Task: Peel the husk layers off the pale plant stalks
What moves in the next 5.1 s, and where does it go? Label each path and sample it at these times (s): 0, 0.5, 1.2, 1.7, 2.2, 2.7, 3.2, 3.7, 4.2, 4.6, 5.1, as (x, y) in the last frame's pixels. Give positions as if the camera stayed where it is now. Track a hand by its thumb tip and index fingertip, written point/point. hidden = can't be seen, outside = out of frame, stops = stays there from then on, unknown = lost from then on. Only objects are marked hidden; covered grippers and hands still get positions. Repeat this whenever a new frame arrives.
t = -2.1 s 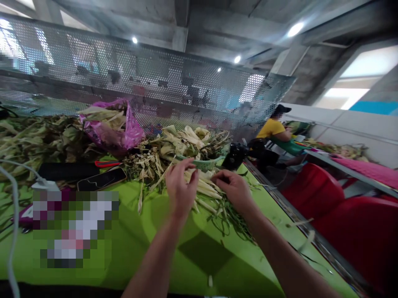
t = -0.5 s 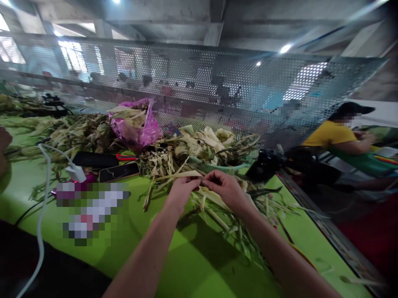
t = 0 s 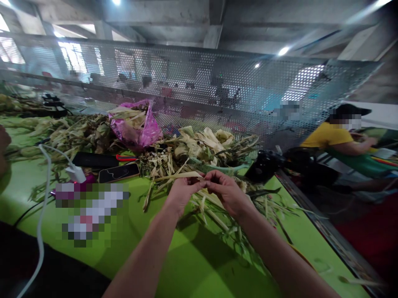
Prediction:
pale husk strip: (188, 175) (184, 175) (188, 176) (190, 181) (187, 181) (186, 178) (201, 195) (197, 167) (198, 168) (202, 163) (194, 161)
left hand: (210, 183)/(207, 177) (202, 184)/(203, 178) (203, 182)/(206, 177) (203, 181)/(205, 174) (204, 181)/(203, 181) (202, 183)/(204, 184) (207, 185)/(207, 187) (199, 183)/(199, 186) (202, 183)/(203, 184) (205, 182)/(206, 183) (201, 181)/(202, 184)

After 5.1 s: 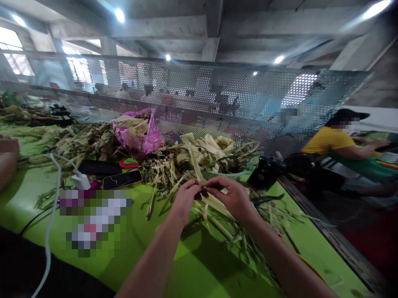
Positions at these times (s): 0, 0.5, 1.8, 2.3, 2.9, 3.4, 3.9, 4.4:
pale husk strip: (197, 168) (210, 167) (197, 171) (208, 170) (197, 170) (200, 171) (200, 171) (206, 173)

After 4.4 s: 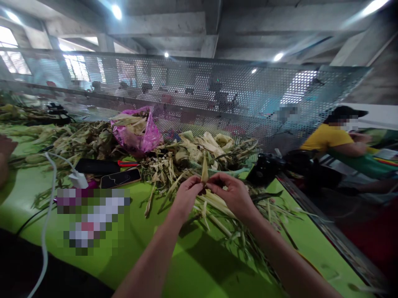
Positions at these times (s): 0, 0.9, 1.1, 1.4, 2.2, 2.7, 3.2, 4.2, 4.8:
pale husk strip: (205, 171) (204, 170) (206, 171) (200, 168) (199, 170) (203, 170) (202, 173) (211, 180) (213, 178)

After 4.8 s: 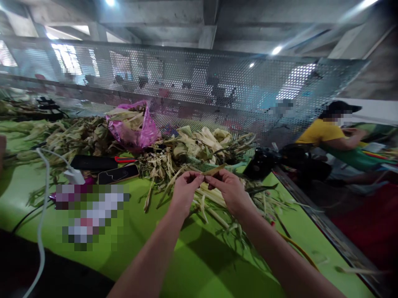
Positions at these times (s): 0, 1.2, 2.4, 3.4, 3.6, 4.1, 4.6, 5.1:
pale husk strip: (211, 172) (207, 169) (220, 178) (209, 181) (209, 181) (205, 179) hidden hidden
red and yellow handled scissors: (298, 251) (282, 253) (247, 233) (263, 237) (259, 239) (277, 235) stops
left hand: (205, 176)/(201, 177) (201, 177)/(199, 177) (214, 185)/(211, 188) (211, 183)/(209, 185) (212, 183)/(210, 185) (205, 178)/(202, 179) (199, 198)/(203, 196) (196, 210)/(198, 203)
right hand: (206, 176)/(206, 177) (293, 258)/(287, 236) (233, 225)/(228, 212) (265, 234)/(258, 214) (248, 209)/(244, 202) (208, 182)/(209, 182) (220, 183)/(221, 184) (214, 191)/(215, 193)

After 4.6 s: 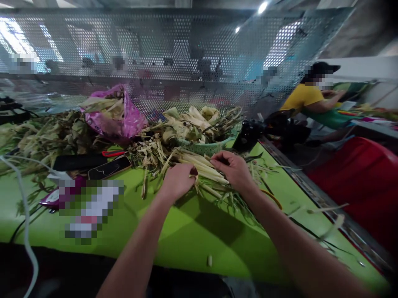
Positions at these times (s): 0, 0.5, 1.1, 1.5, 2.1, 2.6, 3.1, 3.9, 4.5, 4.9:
short stalk piece with pale husk: (197, 182) (195, 182) (196, 180) (196, 176) (190, 169) (197, 172) stops
left hand: (192, 177)/(196, 175) (192, 188)/(193, 181) (198, 183)/(197, 175) (198, 174)/(196, 178) (193, 170)/(192, 173) (198, 173)/(198, 178) (199, 175)/(199, 176) stops
right hand: (211, 160)/(212, 161) (206, 168)/(207, 170) (203, 173)/(204, 175) (201, 174)/(203, 177) (195, 180)/(193, 179) (202, 171)/(202, 172) stops

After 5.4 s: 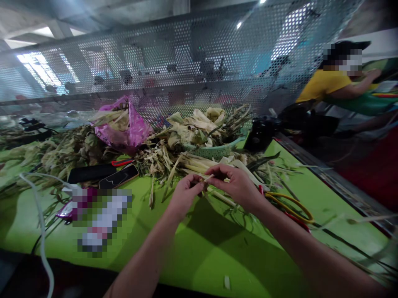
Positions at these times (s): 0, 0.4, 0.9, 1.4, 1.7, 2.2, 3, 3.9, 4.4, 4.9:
red and yellow handled scissors: (282, 206) (282, 206) (282, 206) (282, 206) (282, 206) (282, 206) (282, 206) (321, 209) (310, 221) (290, 240)
short stalk piece with pale husk: (206, 180) (204, 181) (200, 175) (198, 180) (196, 178) (192, 177) (182, 176) (182, 180) (184, 181) (185, 183)
left hand: (207, 183)/(205, 184) (208, 182)/(205, 184) (201, 178)/(198, 176) (198, 177)/(193, 177) (195, 177)/(192, 178) (192, 175)/(188, 177) (185, 172)/(183, 173) (183, 173)/(179, 171) (184, 174)/(182, 172) (187, 175)/(184, 173)
right hand: (208, 179)/(207, 175) (208, 179)/(208, 181) (204, 179)/(205, 176) (195, 188)/(197, 183) (197, 188)/(197, 188) (194, 187)/(195, 187) (221, 174)/(220, 167) (314, 210)/(307, 191) (299, 207)/(294, 200) (263, 204)/(265, 206)

